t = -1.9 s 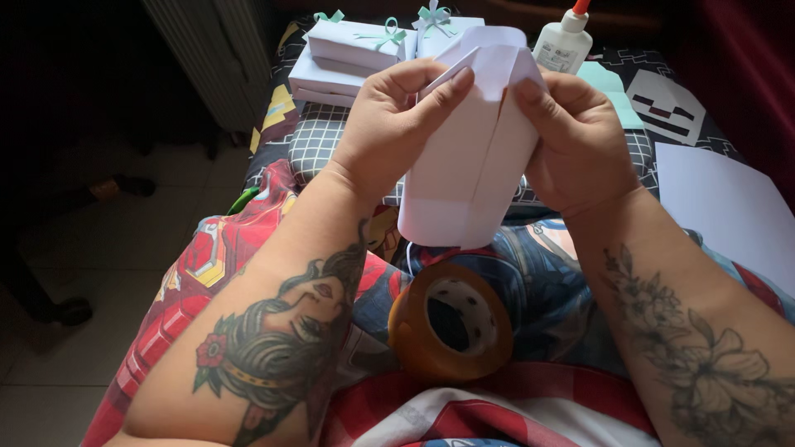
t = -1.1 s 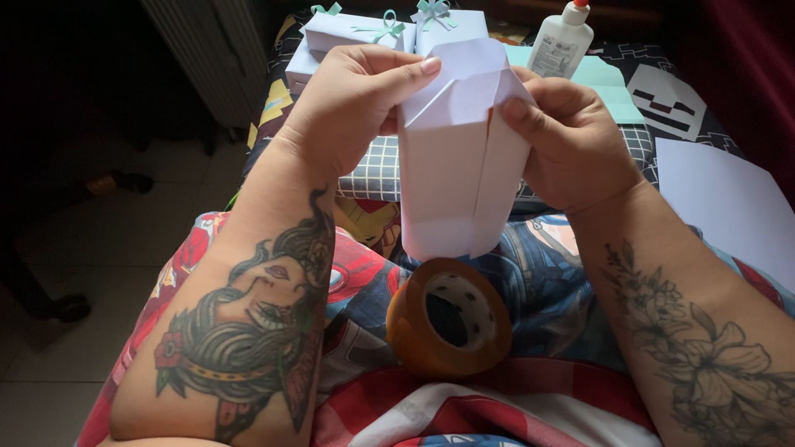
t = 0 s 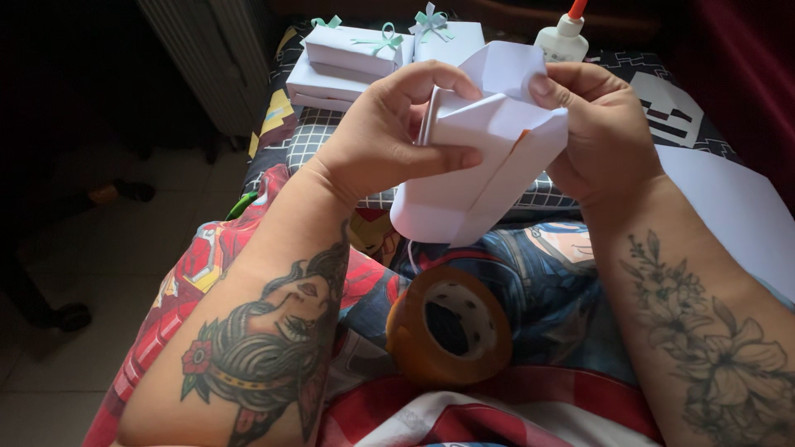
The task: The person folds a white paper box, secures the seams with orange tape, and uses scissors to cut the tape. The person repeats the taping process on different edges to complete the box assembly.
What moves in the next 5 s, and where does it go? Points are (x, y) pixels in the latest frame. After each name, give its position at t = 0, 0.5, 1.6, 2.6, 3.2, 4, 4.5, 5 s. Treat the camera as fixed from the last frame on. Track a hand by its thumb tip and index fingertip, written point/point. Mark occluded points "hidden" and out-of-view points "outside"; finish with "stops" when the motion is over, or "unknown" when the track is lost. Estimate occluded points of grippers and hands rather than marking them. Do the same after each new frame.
white folded paper box: (475, 151) (475, 164) (468, 169) (467, 168) (469, 166) (461, 143) stops
left hand: (473, 168)/(476, 98) (473, 176)/(483, 108) (467, 176)/(481, 114) (465, 182)/(489, 105) (468, 178)/(488, 95) (418, 80)/(433, 92) (418, 95)/(429, 96) (426, 67)/(446, 82)
right hand: (546, 76)/(537, 72) (535, 80)/(531, 80) (519, 111)/(495, 99) (522, 88)/(498, 94) (528, 72)/(498, 68) (476, 166)/(474, 85) (473, 171)/(476, 83) (474, 167)/(468, 88)

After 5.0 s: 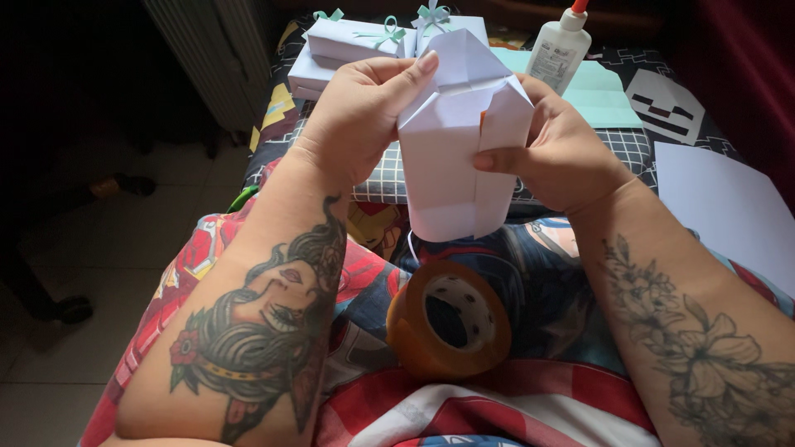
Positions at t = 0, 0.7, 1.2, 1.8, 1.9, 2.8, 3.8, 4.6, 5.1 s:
white folded paper box: (461, 140) (457, 146) (461, 136) (464, 131) (461, 133) (474, 119) (477, 128) (474, 127) (464, 118)
left hand: (429, 60)/(449, 75) (428, 55)/(445, 60) (420, 81)/(440, 91) (425, 67)/(452, 71) (423, 57)/(451, 65) (439, 69)/(433, 19) (456, 83)/(446, 64) (464, 100)/(424, 11) (464, 94)/(442, 49)
right hand: (477, 162)/(472, 81) (472, 171)/(474, 85) (476, 167)/(485, 76) (479, 161)/(481, 77) (477, 163)/(474, 79) (491, 132)/(494, 59) (494, 133)/(493, 68) (494, 126)/(493, 68) (552, 78)/(538, 56)

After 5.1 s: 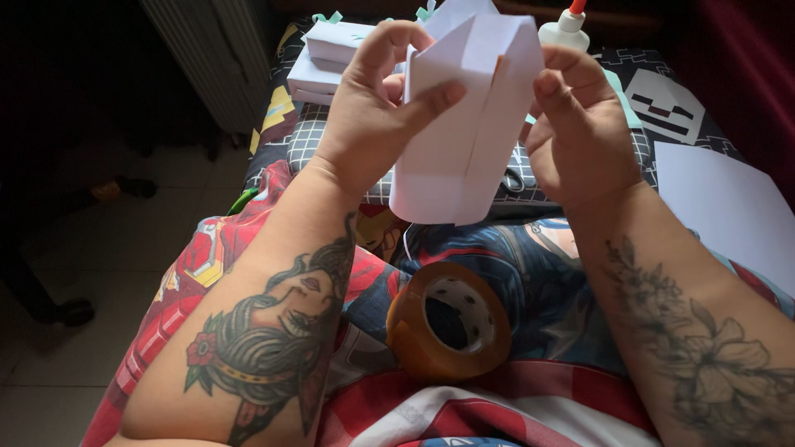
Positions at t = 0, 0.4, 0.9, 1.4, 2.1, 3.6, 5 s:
white folded paper box: (462, 120) (466, 124) (473, 134) (473, 143) (472, 151) (457, 157) (457, 62)
left hand: (463, 96)/(440, 52) (467, 87)/(450, 72) (466, 83)/(458, 78) (450, 92)/(436, 31) (456, 96)/(458, 76) (462, 84)/(465, 62) (438, 98)/(449, 91)
right hand: (549, 80)/(536, 58) (547, 75)/(544, 75) (536, 80)/(538, 66) (522, 92)/(542, 49) (524, 96)/(517, 90) (510, 110)/(508, 99) (547, 81)/(484, 130)

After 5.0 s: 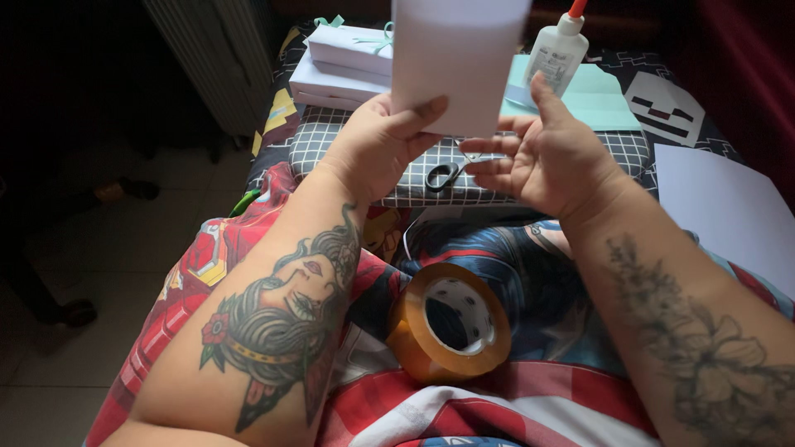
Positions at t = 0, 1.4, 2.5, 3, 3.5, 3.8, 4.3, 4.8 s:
white folded paper box: (455, 65) (466, 75) (457, 76) (441, 67) (479, 69) (484, 76) (475, 91) (425, 134)
left hand: (435, 99)/(447, 93) (431, 117)/(418, 70) (512, 167)/(385, 46) (466, 139)/(415, 43) (467, 104)/(456, 52) (465, 118)/outside (440, 143)/(436, 44) (432, 110)/(421, 92)
right hand: (543, 83)/(482, 131) (507, 92)/(474, 85) (512, 94)/(492, 71) (477, 166)/(485, 78) (534, 84)/(499, 84) (545, 75)/(514, 108) (537, 79)/(481, 88) (492, 119)/(468, 105)

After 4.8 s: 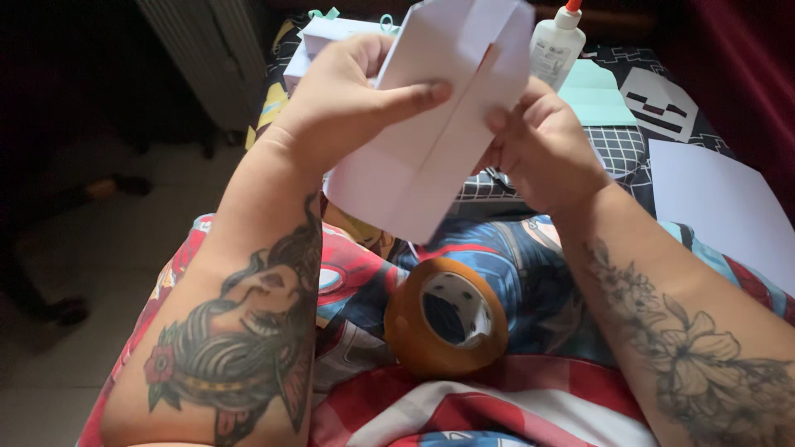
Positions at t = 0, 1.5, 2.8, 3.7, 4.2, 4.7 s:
white folded paper box: (429, 124) (420, 186) stops
orange tape roll: (446, 318) (441, 287) (478, 250) (470, 265) (466, 278) (466, 280)
left hand: (436, 99)/(425, 81) (422, 143)/(426, 154) (487, 281)/(474, 182) (480, 239)/(458, 221) (472, 264)/(456, 215) (474, 211)/(470, 204)
right hand: (498, 110)/(473, 95) (446, 293)/(449, 282) (507, 199)/(501, 200) (524, 192)/(529, 192) (504, 209)/(513, 198) (525, 145)/(520, 148)

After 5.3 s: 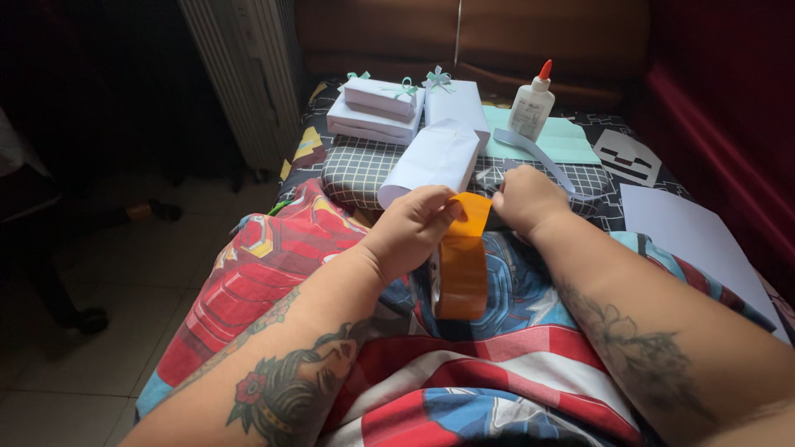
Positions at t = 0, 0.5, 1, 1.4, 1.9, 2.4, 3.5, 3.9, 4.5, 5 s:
black-handled scissors: (484, 186) (521, 173) (537, 150) (551, 140) (550, 219) (511, 228) (500, 233) (495, 231) (545, 182) (495, 185)
cut piece of orange tape: hidden hidden hidden hidden hidden hidden hidden (461, 205) (441, 177) (445, 174)
left hand: (456, 211)/(458, 213) (454, 210)/(460, 215) (455, 212)/(458, 215) (453, 212)/(457, 211) (446, 205)/(450, 207) (449, 206)/(454, 210) (449, 207)/(454, 209) (449, 206)/(456, 204) (430, 181)/(443, 181) (433, 172)/(448, 178)
right hand: (497, 196)/(505, 194) (488, 190)/(545, 177) (517, 160)/(584, 159) (554, 146)/(543, 152) (543, 222)/(526, 207) (532, 248)/(521, 231) (522, 240)/(520, 234) (514, 240)/(516, 232) (540, 191)/(561, 196) (504, 201)/(515, 197)

